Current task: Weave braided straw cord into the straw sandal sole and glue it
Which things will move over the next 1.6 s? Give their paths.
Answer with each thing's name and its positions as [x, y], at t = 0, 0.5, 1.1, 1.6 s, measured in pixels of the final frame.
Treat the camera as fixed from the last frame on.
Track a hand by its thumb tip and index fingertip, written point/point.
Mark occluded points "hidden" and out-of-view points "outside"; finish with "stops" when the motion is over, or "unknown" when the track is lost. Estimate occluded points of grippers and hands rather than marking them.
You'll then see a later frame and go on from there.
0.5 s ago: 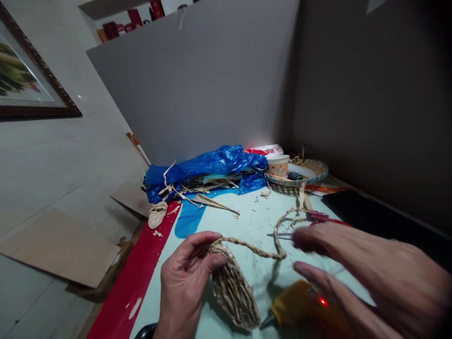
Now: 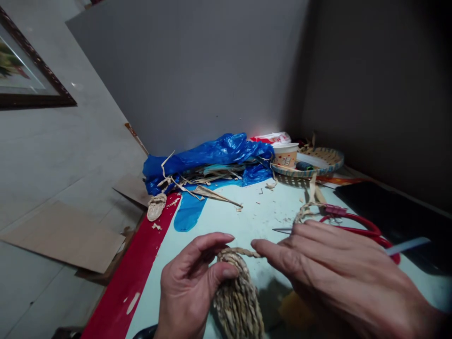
braided straw cord: [251, 253] [251, 261] [309, 240] [308, 241]
left hand: [239, 258]/[229, 239] [234, 250]/[231, 237] [233, 245]/[227, 233] [232, 242]/[221, 228]
right hand: [291, 265]/[258, 251] [287, 274]/[257, 262] [275, 278]/[250, 273] [273, 279]/[247, 262]

